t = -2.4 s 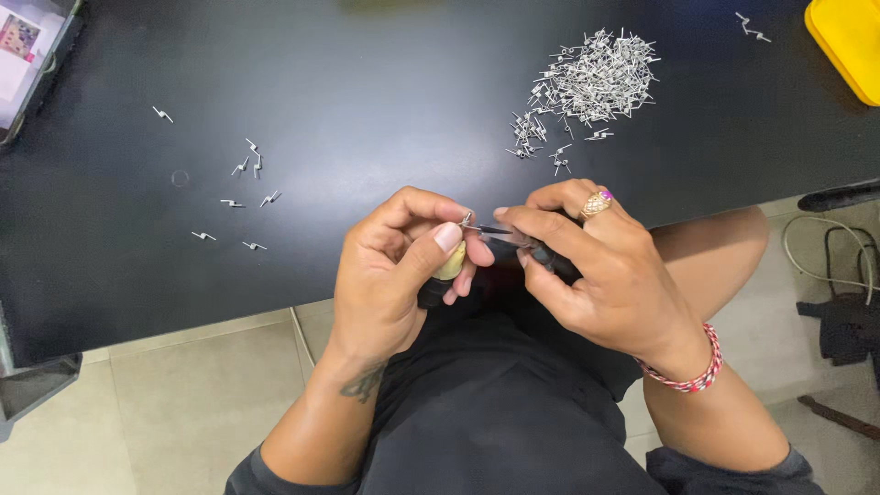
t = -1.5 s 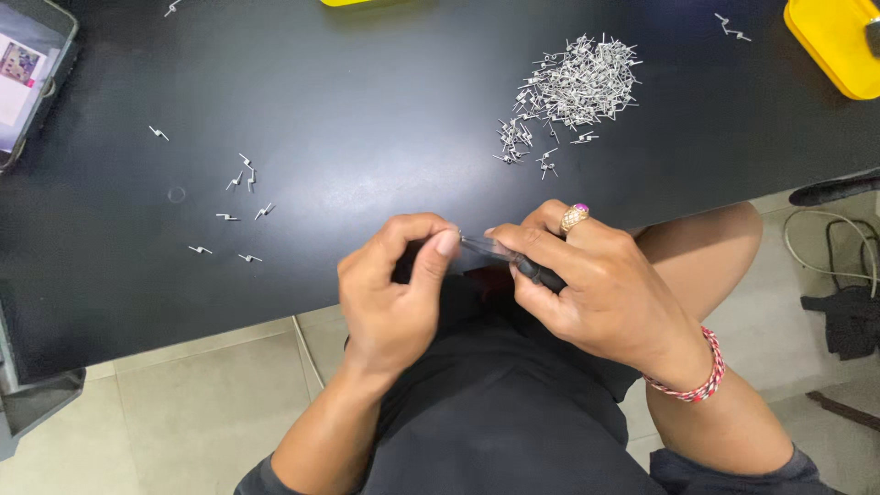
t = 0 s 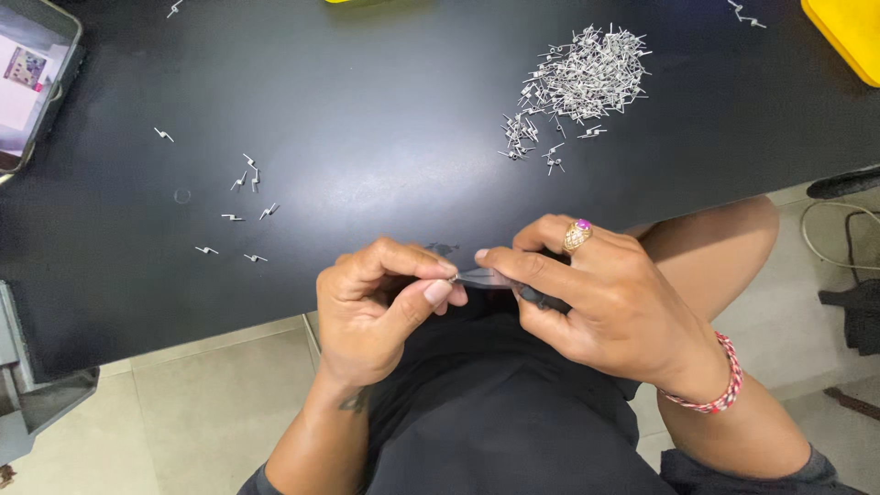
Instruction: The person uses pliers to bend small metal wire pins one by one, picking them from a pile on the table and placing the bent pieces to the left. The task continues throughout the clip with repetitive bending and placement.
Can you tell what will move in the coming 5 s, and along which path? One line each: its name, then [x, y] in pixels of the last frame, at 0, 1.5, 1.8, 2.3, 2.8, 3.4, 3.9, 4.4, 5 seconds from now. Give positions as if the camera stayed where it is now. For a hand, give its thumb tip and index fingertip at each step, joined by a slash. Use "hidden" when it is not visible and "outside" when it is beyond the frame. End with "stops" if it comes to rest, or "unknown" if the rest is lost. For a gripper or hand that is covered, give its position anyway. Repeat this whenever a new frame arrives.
black-handled pliers: [516, 286] [486, 326] [500, 310] [577, 176] [604, 188] [576, 252] [542, 258] [529, 257] [524, 264]
black and yellow handled needle tool: [399, 287] hidden hidden [200, 273] [415, 274] [477, 285] [438, 281] [438, 287] [426, 262]
coiled silver wire pin: [455, 279] [422, 338] [409, 324] [270, 207] stops
coiled silver wire pin: [555, 162] [555, 162] [555, 162] hidden hidden [521, 263] [459, 230] [469, 236] [459, 239]
left hand: [446, 281]/[442, 280] [409, 331]/[413, 327] [400, 316]/[404, 314] [233, 246]/[216, 191] [451, 258]/[458, 225] [510, 274]/[506, 246] [447, 239]/[455, 236] [467, 259]/[483, 229] [463, 248]/[454, 227]
right hand: [522, 276]/[488, 258] [492, 321]/[461, 298] [510, 304]/[479, 279] [580, 179]/[567, 162] [551, 197]/[573, 189] [530, 261]/[547, 251] [533, 255]/[509, 223] [525, 253]/[503, 226] [526, 276]/[502, 237]

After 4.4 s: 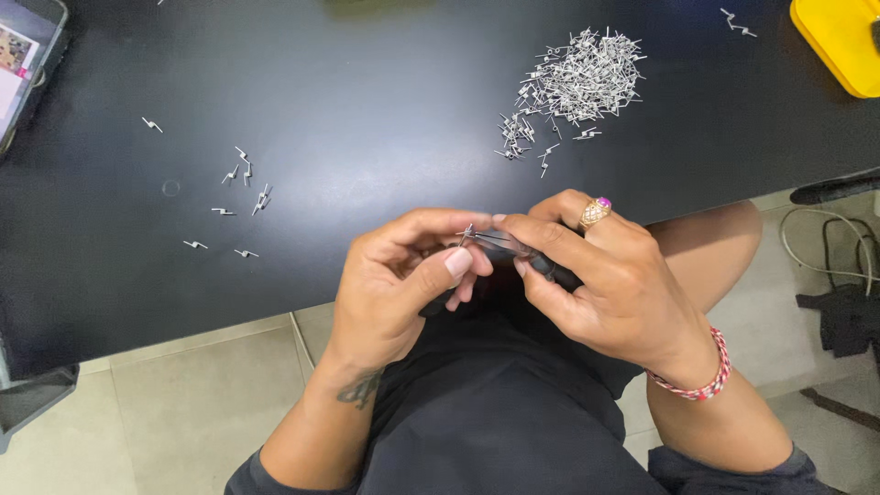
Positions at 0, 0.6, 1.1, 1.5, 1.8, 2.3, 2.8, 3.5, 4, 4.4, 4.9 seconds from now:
black-handled pliers: [528, 254] [522, 261] [519, 276] [526, 273] [527, 278] [591, 174] [565, 182] [562, 237] [537, 254] [516, 253] [509, 262]
black and yellow handled needle tool: [437, 283] [425, 258] [414, 267] [426, 283] [430, 286] [232, 261] [374, 263] [464, 278] [425, 276] [431, 280] [410, 263]
coiled silver wire pin: [469, 232] [459, 235] [460, 251] [469, 249] [468, 257] [265, 171] [235, 124] stops
coiled silver wire pin: [543, 166] [543, 166] [543, 166] [543, 166] [543, 166] [543, 166] [529, 202] [509, 254] [444, 223] [453, 229] [445, 233]
left hand: [467, 255]/[483, 226] [462, 245]/[454, 224] [449, 240]/[454, 251] [465, 266]/[458, 251] [455, 270]/[456, 266] [268, 218]/[233, 168] [407, 241]/[413, 205] [500, 266]/[494, 233] [433, 238]/[440, 231] [440, 243]/[444, 238] [445, 244]/[440, 222]
right hand: [524, 251]/[503, 223] [524, 274]/[501, 234] [520, 282]/[490, 253] [526, 273]/[498, 247] [522, 276]/[499, 252] [587, 181]/[582, 172] [539, 190]/[544, 179] [517, 253]/[532, 237] [524, 256]/[504, 224] [504, 247]/[485, 217] [513, 265]/[489, 229]

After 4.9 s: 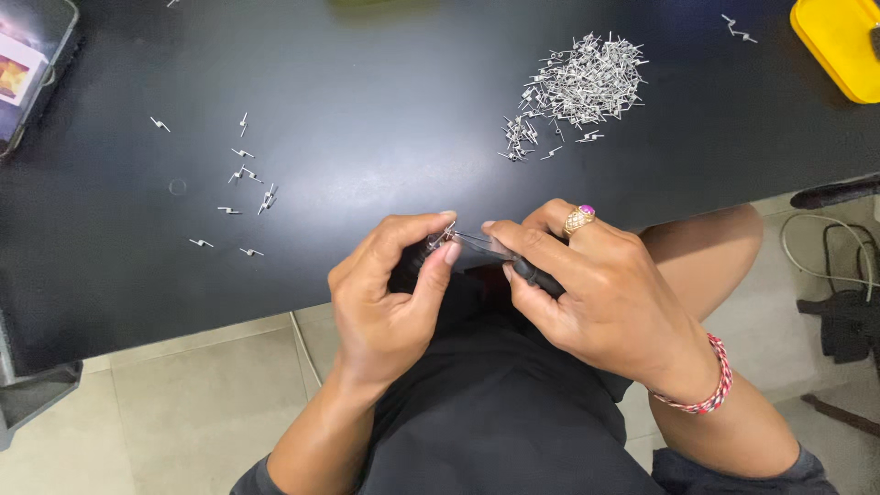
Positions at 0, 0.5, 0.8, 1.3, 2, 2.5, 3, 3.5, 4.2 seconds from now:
black-handled pliers: [513, 261] [513, 272] [517, 277] [578, 216] [592, 177] [576, 219] [538, 248] [537, 257] [528, 268]
black and yellow handled needle tool: [415, 261] [399, 271] [423, 293] [360, 271] [402, 269] [458, 270] [452, 271] [433, 257] [425, 270]
coiled silver wire pin: [450, 232] [450, 245] [455, 258] [375, 224] [271, 121] stops
coiled silver wire pin: [553, 153] [553, 153] [553, 153] [553, 153] [533, 208] [512, 243] [468, 222] [474, 225] [468, 242]
left hand: [449, 243]/[445, 221] [447, 255]/[437, 242] [452, 275]/[436, 276] [366, 238]/[367, 226] [442, 250]/[452, 223] [503, 248]/[496, 239] [464, 237]/[462, 231] [470, 239]/[472, 218] [468, 260]/[456, 239]
right hand: [517, 264]/[493, 229] [513, 275]/[487, 245] [515, 277]/[489, 252] [568, 222]/[565, 209] [541, 192]/[562, 184] [524, 233]/[544, 220] [535, 242]/[515, 215] [539, 256]/[515, 231] [531, 271]/[503, 246]

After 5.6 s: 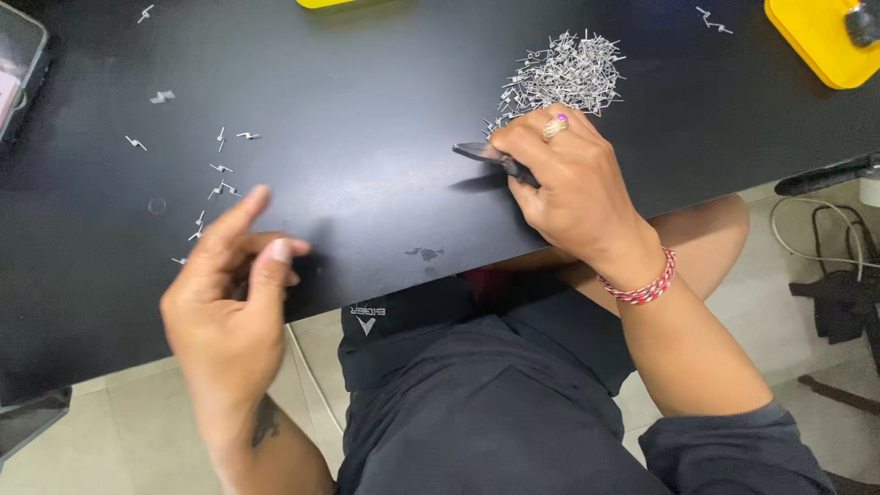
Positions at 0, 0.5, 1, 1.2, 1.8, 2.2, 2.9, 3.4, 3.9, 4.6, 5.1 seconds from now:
black-handled pliers: [506, 162] [556, 204] [536, 241] [514, 247] [504, 255] [499, 261] [504, 271] [553, 178] [508, 158] [535, 248] [536, 251]
black and yellow handled needle tool: [243, 279] [440, 270] [405, 268] [416, 280] [402, 263] [390, 263] [411, 293] [220, 284] [328, 278] [436, 266] [434, 271]
coiled silver wire pin: [162, 98] [146, 80] stops
coiled silver wire pin: hidden [494, 230] [443, 226] [429, 226] [439, 227] [435, 235] [444, 254] [249, 202] [208, 177] [208, 177] hidden
left hand: [279, 244]/[259, 194] [473, 252]/[476, 219] [436, 239]/[440, 230] [423, 239]/[427, 234] [437, 240]/[437, 217] [429, 238]/[429, 238] [433, 269]/[432, 267] [255, 234]/[239, 202] [368, 251]/[376, 221] [482, 243]/[494, 229] [474, 248]/[490, 235]
right hand: [523, 159]/[499, 156] [508, 225]/[534, 213] [512, 247]/[504, 221] [510, 244]/[486, 218] [509, 254]/[485, 232] [502, 264]/[476, 242] [504, 271]/[477, 249] [546, 183]/[542, 174] [514, 166]/[501, 149] [503, 232]/[514, 233] [500, 233]/[511, 234]

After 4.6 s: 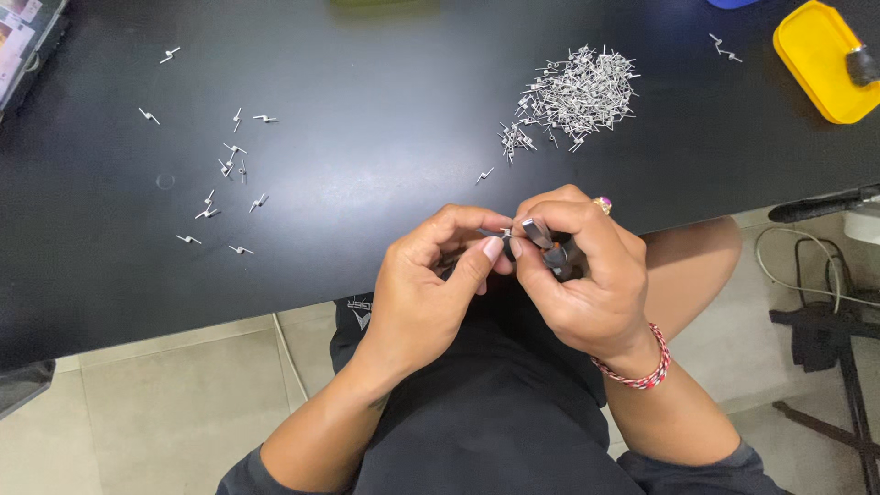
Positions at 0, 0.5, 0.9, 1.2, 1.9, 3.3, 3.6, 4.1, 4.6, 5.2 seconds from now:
black-handled pliers: [550, 250] [550, 254] [549, 251] [529, 252] [532, 251] [530, 278] [524, 272] [527, 280] [531, 273] [547, 241]
black and yellow handled needle tool: [451, 261] [448, 267] [448, 269] [443, 276] [444, 276] [422, 286] [421, 275] [428, 285] [435, 286] [195, 272]
coiled silver wire pin: [505, 234] [504, 237] [466, 223] [465, 225] [466, 230] [467, 259] [465, 248] [466, 258] [452, 252] [338, 212]
left hand: [498, 242]/[510, 229] [490, 246]/[506, 235] [457, 233]/[462, 228] [453, 236]/[458, 231] [457, 237]/[462, 238] [463, 274]/[460, 269] [458, 252]/[458, 248] [465, 280]/[456, 276] [440, 259]/[447, 256] [235, 225]/[235, 192]
right hand: [519, 233]/[531, 234] [516, 234]/[528, 235] [529, 253]/[526, 230] [530, 251]/[506, 227] [533, 244]/[510, 224] [521, 277]/[500, 264] [520, 277]/[498, 254] [520, 280]/[503, 264] [522, 276]/[504, 249] [538, 251]/[532, 232]

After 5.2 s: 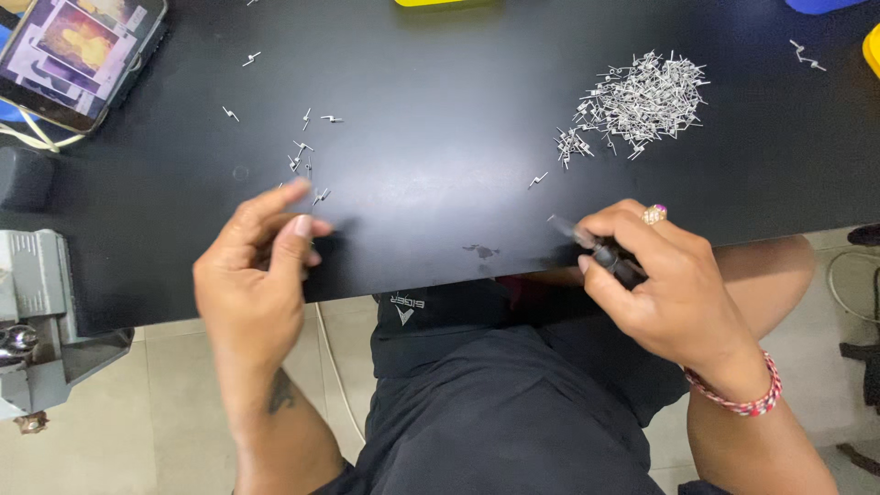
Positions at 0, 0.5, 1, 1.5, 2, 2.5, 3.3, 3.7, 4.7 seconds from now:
black-handled pliers: [600, 250] [558, 201] [600, 211] [613, 232] [597, 235] [592, 270] [569, 270] [565, 276] [567, 290]
black and yellow handled needle tool: [265, 258] [353, 259] [478, 265] [485, 268] [488, 278] [486, 277] [467, 265] [470, 269] [475, 301]
coiled silver wire pin: [394, 211] [313, 176] stops
coiled silver wire pin: [538, 180] [540, 202] [542, 228] [549, 239] [542, 261] [509, 232] [508, 238] [505, 241] [508, 268]
left hand: [303, 218]/[304, 187] [391, 237]/[397, 206] [519, 251]/[526, 237] [526, 254]/[543, 241] [533, 268]/[528, 255] [496, 242]/[505, 238] [503, 255]/[511, 232] [504, 253]/[505, 234] [504, 287]/[488, 287]
right hand: [590, 259]/[585, 240] [569, 202]/[553, 193] [551, 224]/[573, 210] [560, 238]/[587, 230] [548, 259]/[575, 242] [566, 274]/[559, 243] [567, 272]/[542, 247] [566, 287]/[545, 253] [565, 291]/[540, 272]

